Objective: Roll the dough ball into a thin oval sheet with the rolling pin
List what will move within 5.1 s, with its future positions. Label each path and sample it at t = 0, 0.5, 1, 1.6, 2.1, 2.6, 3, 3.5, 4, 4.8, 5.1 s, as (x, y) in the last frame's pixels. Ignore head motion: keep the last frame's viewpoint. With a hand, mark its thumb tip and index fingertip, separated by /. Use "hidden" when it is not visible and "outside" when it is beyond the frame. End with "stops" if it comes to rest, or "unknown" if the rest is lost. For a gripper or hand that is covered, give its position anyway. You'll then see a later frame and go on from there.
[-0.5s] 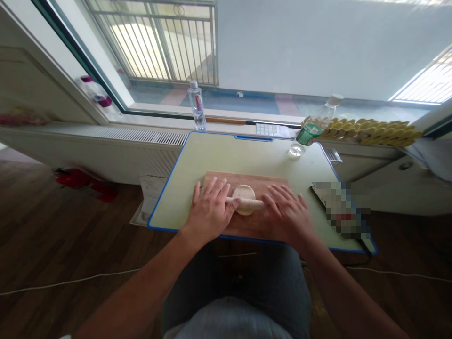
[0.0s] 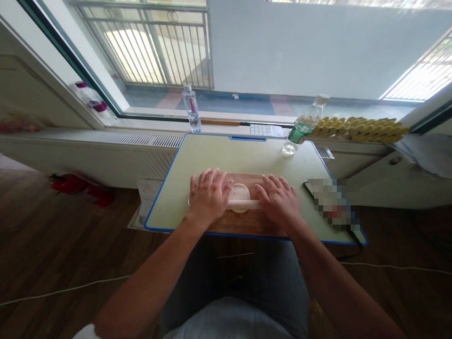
wooden rolling pin: (243, 204) (242, 194) (241, 199) (242, 191) (242, 195) (243, 198) (242, 191) (241, 190) stops
left hand: (230, 182)/(226, 174) (232, 166)/(228, 165) (231, 179)/(228, 176) (233, 170)/(230, 166) (235, 178)/(232, 171) (235, 183)/(232, 175) (236, 173)/(233, 167) (235, 174)/(232, 169) (235, 167)/(232, 163) (235, 171)/(232, 167) (236, 171)/(232, 166)
right hand: (259, 185)/(262, 177) (255, 173)/(261, 165) (255, 184)/(262, 177) (254, 172)/(261, 164) (255, 181)/(261, 171) (255, 185)/(261, 173) (253, 174)/(260, 164) (252, 177)/(260, 167) (250, 168)/(258, 160) (252, 176)/(258, 167) (251, 175)/(258, 165)

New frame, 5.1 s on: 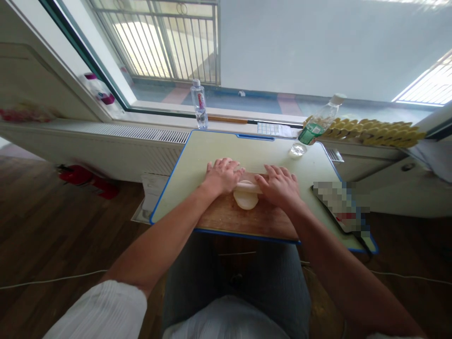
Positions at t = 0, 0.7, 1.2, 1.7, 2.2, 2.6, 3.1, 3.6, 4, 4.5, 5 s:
wooden rolling pin: (248, 187) (247, 182) (249, 198) (248, 188) (247, 203) (249, 197) (246, 207) (247, 199) (247, 201) (250, 197) (251, 199)
left hand: (243, 170)/(239, 166) (243, 163)/(239, 160) (245, 188)/(240, 177) (243, 174)/(239, 167) (239, 205)/(236, 186) (238, 181)/(237, 172) (235, 202)/(234, 185) (233, 187)/(233, 176) (230, 186)/(230, 174) (241, 179)/(238, 170) (241, 187)/(237, 176)
right hand: (258, 175)/(265, 166) (256, 166)/(265, 158) (261, 192)/(267, 182) (261, 178)/(269, 168) (266, 199)/(264, 193) (266, 178)/(267, 174) (264, 193)/(271, 183) (263, 187)/(265, 179) (261, 191)/(261, 180) (267, 177)/(273, 170) (269, 188)/(271, 180)

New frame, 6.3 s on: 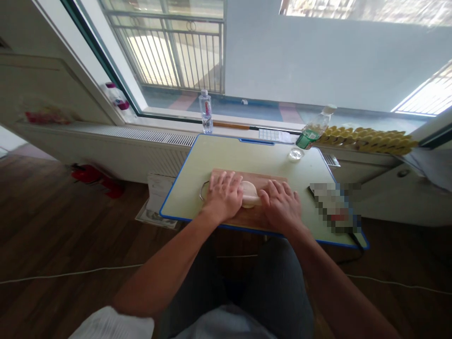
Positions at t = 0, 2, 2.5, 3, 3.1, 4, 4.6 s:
wooden rolling pin: (251, 199) (252, 193) (254, 193) (254, 189) (254, 190) (252, 192) (254, 208)
left hand: (241, 188)/(240, 177) (240, 181)/(236, 182) (244, 182)/(241, 186) (249, 176)/(245, 167) (250, 177)/(245, 169) (251, 178)/(246, 170) (249, 200)/(246, 182)
right hand: (263, 192)/(269, 182) (269, 185)/(265, 180) (271, 186)/(268, 182) (264, 174)/(268, 169) (264, 177)/(270, 170) (267, 182)/(270, 173) (266, 207)/(271, 192)

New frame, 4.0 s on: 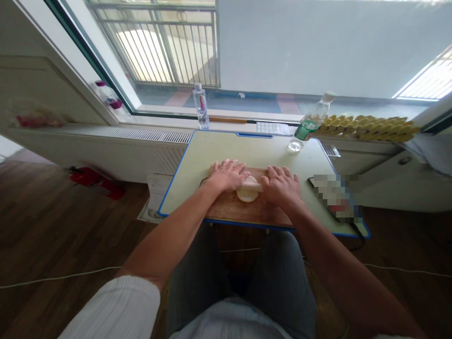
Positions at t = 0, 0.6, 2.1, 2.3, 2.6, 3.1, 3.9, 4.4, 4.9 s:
wooden rolling pin: (251, 186) (253, 202) (248, 193) (247, 189) (248, 187) (248, 188) (248, 184) (250, 187) (247, 178)
left hand: (249, 172)/(244, 164) (248, 195)/(245, 177) (237, 178)/(234, 179) (234, 178)/(233, 179) (236, 171)/(235, 167) (238, 174)/(237, 168) (240, 171)/(237, 165) (244, 172)/(240, 165) (241, 158)/(237, 160)
right hand: (266, 176)/(269, 167) (265, 201)/(270, 186) (261, 197)/(257, 190) (263, 183)/(260, 182) (262, 177)/(261, 167) (263, 181)/(264, 171) (263, 173)/(263, 164) (265, 179)/(265, 172) (263, 168)/(265, 159)

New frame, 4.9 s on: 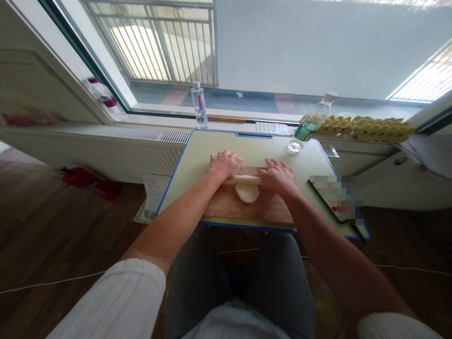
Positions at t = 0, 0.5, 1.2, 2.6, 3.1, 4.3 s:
wooden rolling pin: (246, 179) (250, 193) (246, 181) (248, 196) (249, 184) (250, 195)
left hand: (241, 159)/(237, 160) (243, 178)/(240, 169) (239, 162)/(236, 160) (239, 186)/(235, 174) (242, 169)/(238, 163) (242, 188)/(239, 176)
right hand: (263, 169)/(265, 160) (265, 187)/(270, 175) (257, 166)/(261, 159) (262, 188)/(269, 179) (258, 172)/(263, 165) (262, 187)/(266, 177)

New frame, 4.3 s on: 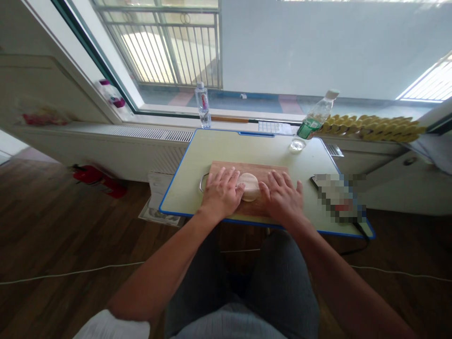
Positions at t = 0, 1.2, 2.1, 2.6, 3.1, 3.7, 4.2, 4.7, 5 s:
left hand: (243, 183)/(240, 172) (241, 162)/(234, 160) (239, 165)/(234, 157) (239, 171)/(235, 162) (237, 181)/(234, 170) (239, 167)/(235, 160) (239, 177)/(236, 167) (239, 170)/(236, 162) (239, 184)/(234, 173)
right hand: (263, 182)/(267, 174) (262, 168)/(267, 162) (260, 169)/(266, 159) (263, 176)/(269, 164) (265, 184)/(269, 172) (262, 170)/(267, 160) (263, 179)/(268, 168) (265, 171)/(268, 162) (268, 185)/(270, 174)

